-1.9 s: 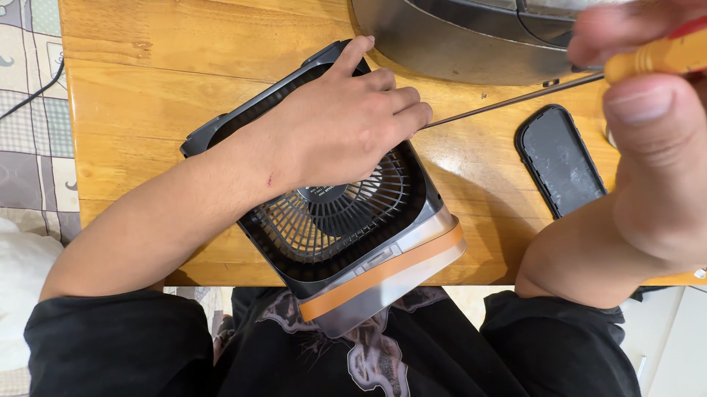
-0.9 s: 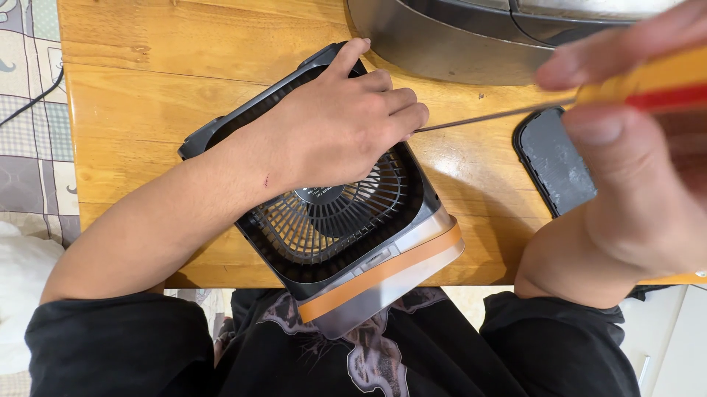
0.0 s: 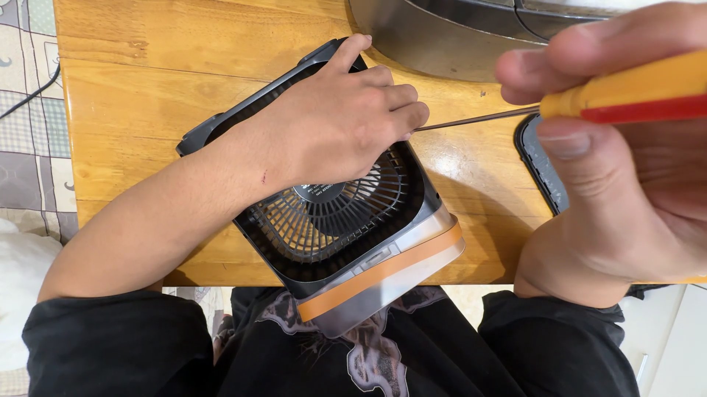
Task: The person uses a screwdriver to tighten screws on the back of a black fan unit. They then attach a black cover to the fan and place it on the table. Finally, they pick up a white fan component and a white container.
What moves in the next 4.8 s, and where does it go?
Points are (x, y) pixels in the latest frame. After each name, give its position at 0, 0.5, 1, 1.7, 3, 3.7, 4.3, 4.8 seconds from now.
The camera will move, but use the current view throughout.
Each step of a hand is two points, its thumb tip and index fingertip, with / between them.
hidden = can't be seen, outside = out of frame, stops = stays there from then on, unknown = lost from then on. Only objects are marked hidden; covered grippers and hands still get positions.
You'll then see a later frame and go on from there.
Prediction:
long yellow and red screwdriver: (563, 106) (565, 108) (564, 97) (563, 119) (564, 115) (566, 114) (568, 113) (570, 118)
right hand: (579, 104)/(599, 51) (567, 108)/(588, 58) (578, 98)/(598, 50) (563, 108)/(583, 63) (548, 111)/(565, 74) (561, 107)/(581, 70) (563, 104)/(591, 68) (548, 106)/(582, 76)

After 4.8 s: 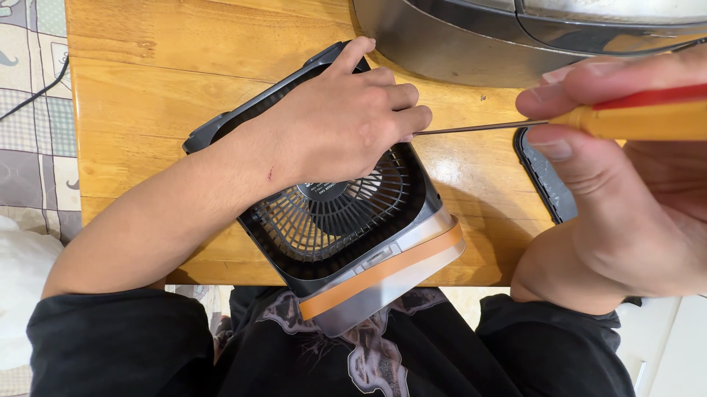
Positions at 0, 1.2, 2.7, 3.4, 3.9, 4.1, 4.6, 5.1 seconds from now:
black fan unit with orange strap: (326, 198) (327, 199) (324, 199) (324, 201) (323, 199) (323, 200) (319, 192) (344, 226)
long yellow and red screwdriver: (568, 121) (568, 122) (570, 126) (570, 132) (570, 126) (571, 127) (593, 128) (595, 120)
left hand: (382, 127)/(419, 125) (380, 126)/(414, 126) (378, 125)/(412, 128) (378, 125)/(412, 127) (378, 126)/(410, 127) (377, 124)/(408, 128) (369, 107)/(362, 74) (360, 122)/(400, 102)
right hand: (546, 109)/(579, 81) (577, 128)/(585, 107) (618, 129)/(601, 112) (628, 136)/(599, 118) (650, 137)/(615, 119) (647, 137)/(610, 119) (689, 135)/(643, 115) (566, 134)/(654, 54)

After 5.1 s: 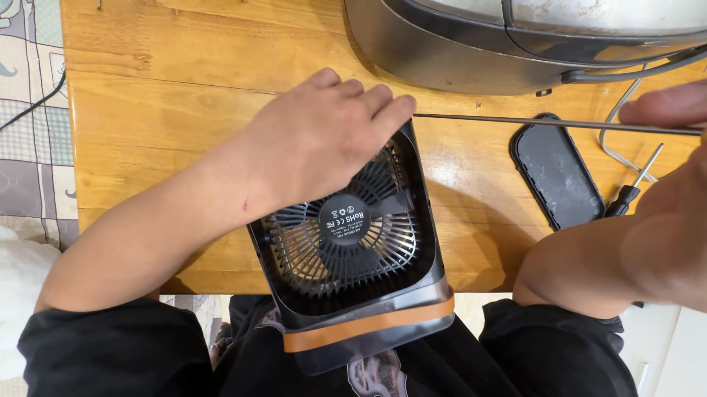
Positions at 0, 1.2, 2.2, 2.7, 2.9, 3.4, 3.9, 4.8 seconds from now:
long yellow and red screwdriver: (591, 126) (574, 87) (583, 73) (580, 87) (582, 86) (602, 77) (586, 61) (614, 71)
left hand: (358, 128)/(397, 108) (418, 123)/(412, 111) stops
right hand: (562, 140)/(648, 60) (523, 110)/(596, 50) (530, 81)/(584, 64) (576, 58)/(637, 33) (557, 68)/(610, 43) (525, 102)/(575, 77) (577, 48)/(633, 13) (511, 105)/(559, 70)

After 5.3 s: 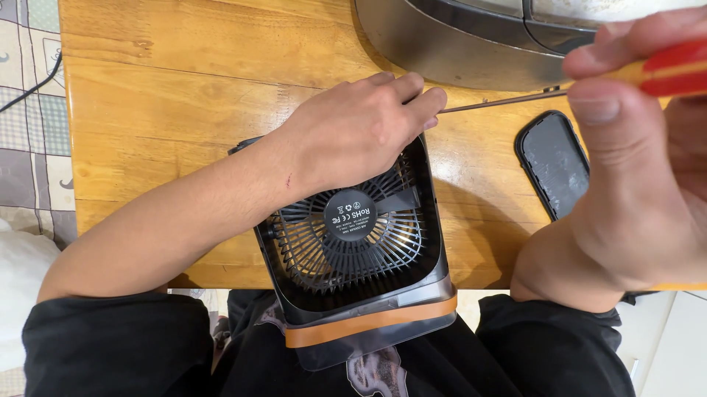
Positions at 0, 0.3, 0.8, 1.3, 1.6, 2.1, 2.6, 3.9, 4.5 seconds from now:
long yellow and red screwdriver: (608, 79) (595, 84) (606, 87) (617, 76) (609, 83) (614, 83) (613, 82) (608, 88) (586, 102)
left hand: (426, 123)/(418, 115) (426, 124)/(418, 116) (406, 119)/(415, 116) (390, 120)/(415, 114) (397, 118)/(416, 115) (396, 119)/(417, 116) (389, 120)/(414, 116) (400, 120)/(415, 116) (397, 124)/(416, 113)
right hand: (573, 70)/(625, 29) (588, 81)/(642, 37) (590, 79)/(641, 31) (583, 84)/(636, 32) (602, 81)/(652, 31) (607, 85)/(657, 32) (607, 84)/(653, 29) (601, 92)/(641, 29) (579, 114)/(582, 63)

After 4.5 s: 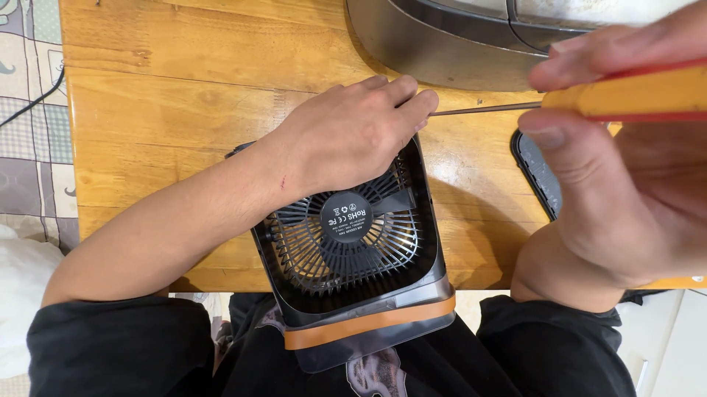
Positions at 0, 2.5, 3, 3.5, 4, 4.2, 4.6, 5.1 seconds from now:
black fan unit with orange strap: (345, 228) (348, 229) (352, 227) (344, 227) (291, 230) (297, 237) (350, 245) (353, 250)
long yellow and red screwdriver: (572, 101) hidden (659, 224) stops
black plastic cover: (536, 174) (536, 174) (536, 174) (536, 174) (565, 172) (564, 174) (554, 179) (533, 174)
left hand: (393, 126)/(411, 115) (424, 121)/(405, 118) (425, 119)/(408, 121) (421, 140)/(411, 129) (233, 120)/(224, 115) (210, 151)/(191, 147) (240, 237)/(213, 243) (386, 120)/(381, 108)

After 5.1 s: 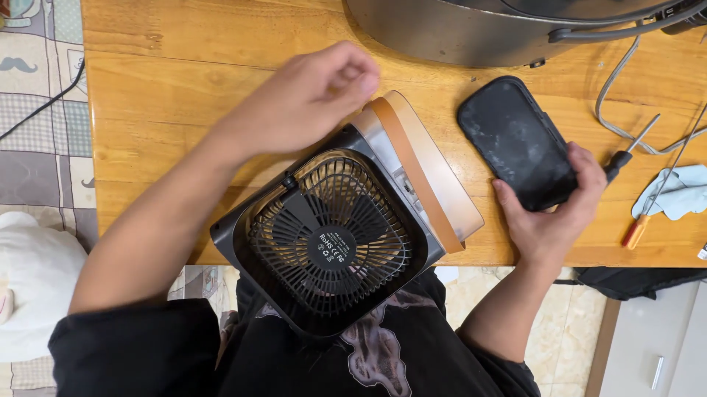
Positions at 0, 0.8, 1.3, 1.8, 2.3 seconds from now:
black plastic cover: (519, 142) (468, 138) (461, 140) (444, 136) (443, 138)
short black screwdriver: (622, 159) (599, 129) stops
left hand: (374, 90)/(371, 85) (385, 105)/(429, 77) (385, 104)/(425, 76) (385, 103)/(420, 81) (384, 103)/(416, 88)
right hand: (499, 178)/(572, 153) (468, 194)/(500, 175) (514, 205)/(503, 184) (497, 207)/(473, 178) (494, 208)/(470, 179)

